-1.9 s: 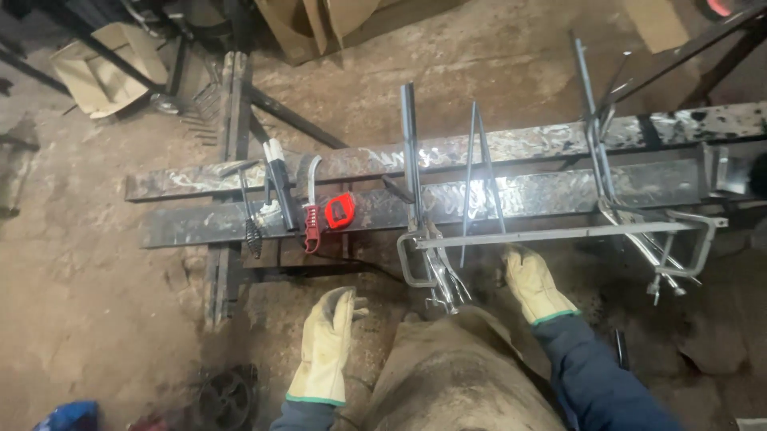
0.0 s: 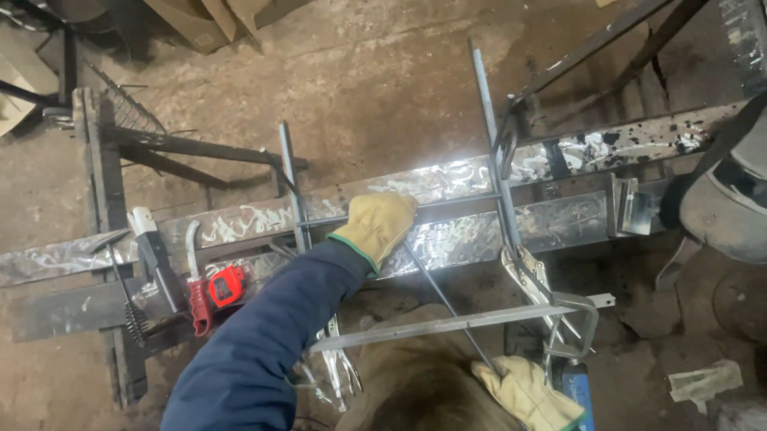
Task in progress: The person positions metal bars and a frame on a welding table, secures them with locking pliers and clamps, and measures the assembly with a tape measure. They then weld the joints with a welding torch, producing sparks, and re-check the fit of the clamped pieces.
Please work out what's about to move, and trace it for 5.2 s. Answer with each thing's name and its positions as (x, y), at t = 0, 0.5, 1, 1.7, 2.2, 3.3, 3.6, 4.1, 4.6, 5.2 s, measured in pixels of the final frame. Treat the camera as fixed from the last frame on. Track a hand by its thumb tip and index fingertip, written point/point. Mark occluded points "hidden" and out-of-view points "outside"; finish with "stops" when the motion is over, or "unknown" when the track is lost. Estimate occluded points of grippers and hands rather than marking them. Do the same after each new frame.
thin steel rod: (399, 208) (418, 213) stops
thin steel rod: hidden (458, 344) (443, 307) (418, 245) (421, 246) (415, 247) (421, 249) (421, 247) (424, 243) (418, 248)
left hand: (403, 211)/(406, 209) (422, 221)/(418, 224) (437, 251)/(417, 253) (340, 255)/(345, 248) (365, 256)/(375, 255) (250, 297)/(248, 282) (280, 303)/(274, 292) (335, 261)/(328, 265) (324, 272)/(321, 259) (286, 290)/(278, 275)

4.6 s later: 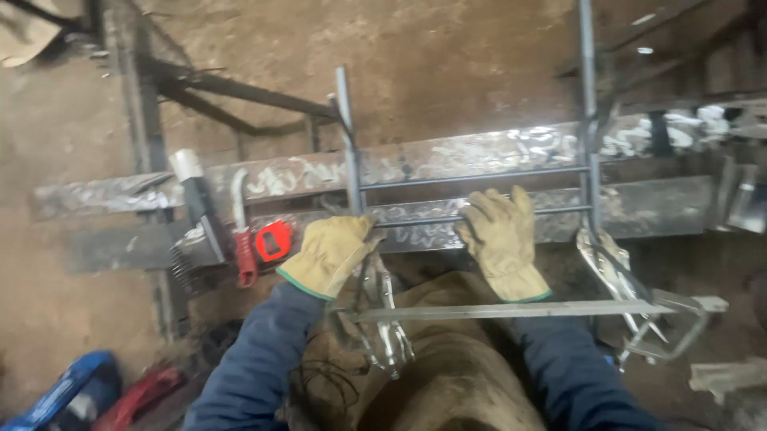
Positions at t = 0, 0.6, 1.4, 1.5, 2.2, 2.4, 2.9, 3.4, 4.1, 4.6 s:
thin steel rod: (477, 217) (471, 222) (478, 216) (478, 216) (478, 216) (478, 216) (473, 216) (473, 219) (492, 194) (492, 194)
left hand: (371, 238)/(366, 223) (330, 253)/(319, 236) (372, 199)/(362, 201) (368, 184)/(361, 196) (362, 194)/(362, 195) (360, 196)/(361, 196) (378, 202)/(360, 194) (377, 237)/(364, 227) (352, 279)/(343, 240) outside
right hand: (468, 227)/(470, 210) (459, 229)/(461, 217) (474, 190)/(481, 178) (474, 188)/(479, 170) (532, 158)/(512, 169) (475, 182)/(481, 171) (458, 230)/(463, 210) (461, 227)/(464, 215) (471, 342)/(482, 330) (460, 419)/(460, 424)

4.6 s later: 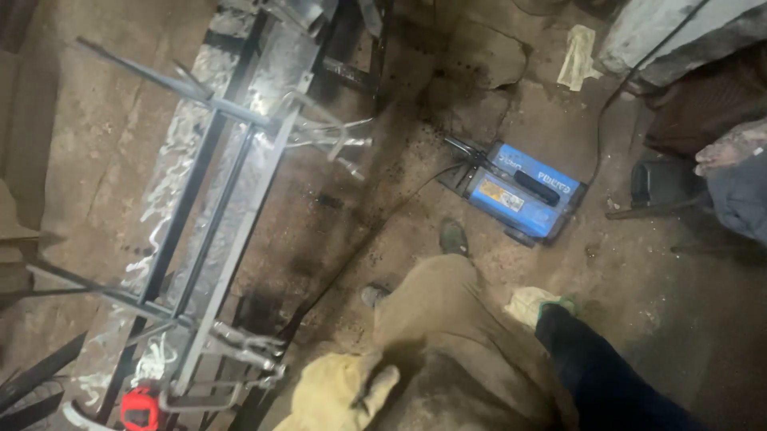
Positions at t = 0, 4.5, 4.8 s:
left hand: outside/(349, 411) outside outside
right hand: (508, 311)/(517, 312) (334, 202)/(338, 200) (227, 224)/(240, 222)

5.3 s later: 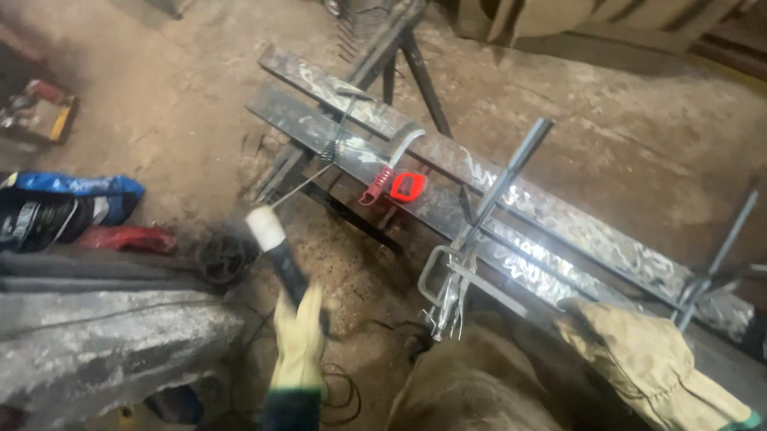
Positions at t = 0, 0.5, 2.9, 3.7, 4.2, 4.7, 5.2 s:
red tape measure: (407, 187) (407, 187) outside (426, 375) stops
black and white welding electrode holder: (283, 261) (369, 116) (454, 143) (454, 143) (454, 143) (454, 143) hidden
left hand: (316, 284)/(309, 274) (372, 143)/(357, 136) outside (458, 364)/(437, 360) (449, 352)/(434, 346) (463, 348)/(447, 346) (461, 351)/(438, 349)
right hand: (611, 312)/(602, 290) (561, 227)/(561, 194) (586, 281)/(582, 256) (590, 300)/(582, 279) (589, 294)/(581, 277) (581, 280)/(602, 316) (584, 278)/(604, 313)

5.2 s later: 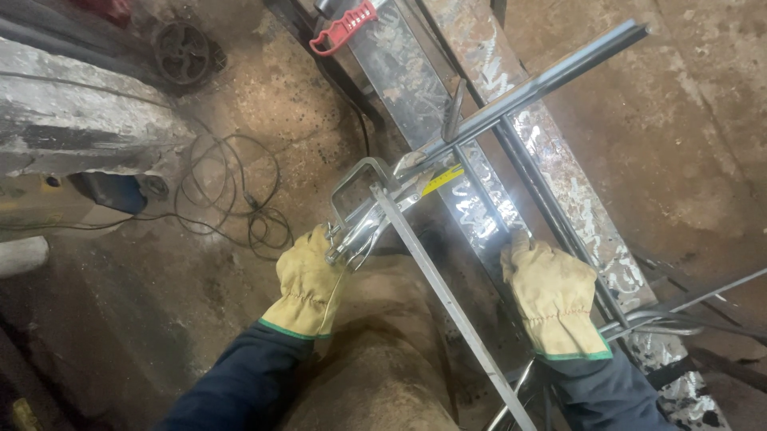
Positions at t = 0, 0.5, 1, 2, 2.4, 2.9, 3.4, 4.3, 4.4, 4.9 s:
thin steel rod: (512, 239) (513, 241) (513, 231) (480, 218) (474, 214) (472, 216) (477, 209) (478, 191) (477, 187) (506, 186)
red tape measure: (320, 250) (322, 252) (325, 259) (377, 345) (402, 362) (411, 362) (410, 358) (395, 353) (389, 352) (286, 278)
left hand: (352, 247)/(333, 235) (350, 246)/(339, 236) (344, 250)/(336, 242) (394, 356)/(392, 334) (418, 367)/(414, 344) (425, 368)/(422, 351) (422, 365)/(421, 347) (403, 365)/(405, 341) (394, 360)/(396, 339) (295, 273)/(289, 257)
right hand: (514, 233)/(513, 275) (513, 240)/(516, 268) (516, 246)/(521, 233) (482, 234)/(484, 224) (471, 227)/(471, 211) (467, 223)/(467, 210) (474, 220)/(479, 205) (477, 204)/(477, 184) (479, 200)/(482, 183) (507, 194)/(500, 181)

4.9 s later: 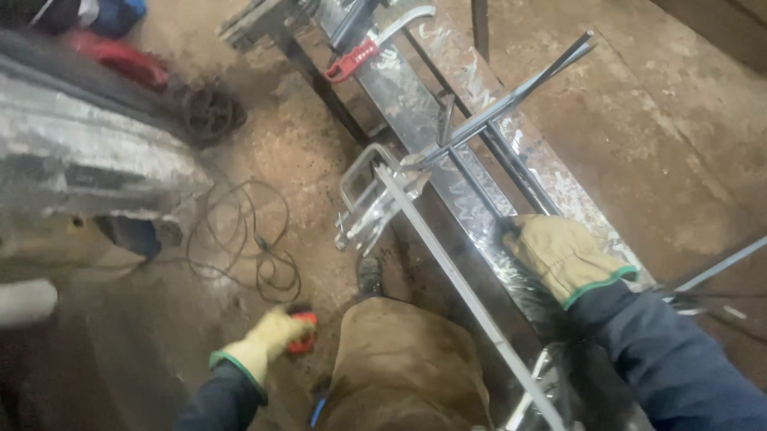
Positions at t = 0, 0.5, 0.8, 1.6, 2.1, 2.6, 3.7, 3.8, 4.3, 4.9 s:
thin steel rod: (507, 230) (519, 207) (515, 201) (501, 218) (499, 227) (483, 224) stops
red tape measure: (301, 330) (360, 83) (414, 69) (393, 57) stops
black and white welding electrode holder: (354, 20) (354, 20) (354, 20) outside (248, 139) (323, 116) (362, 111) stops
left hand: (313, 323)/(305, 309) (376, 95)/(368, 63) (428, 79)/(427, 54) outside (253, 151)/(260, 139) (306, 114)/(312, 102) (345, 96)/(355, 73) (345, 97)/(354, 73) (349, 98)/(359, 74) (347, 103)/(348, 79)
right hand: (509, 236)/(501, 226) (529, 196)/(519, 200) (530, 167)/(522, 173) (502, 223)/(501, 218) (487, 237)/(488, 231) (476, 232)/(480, 236) (480, 225)/(482, 221) stops

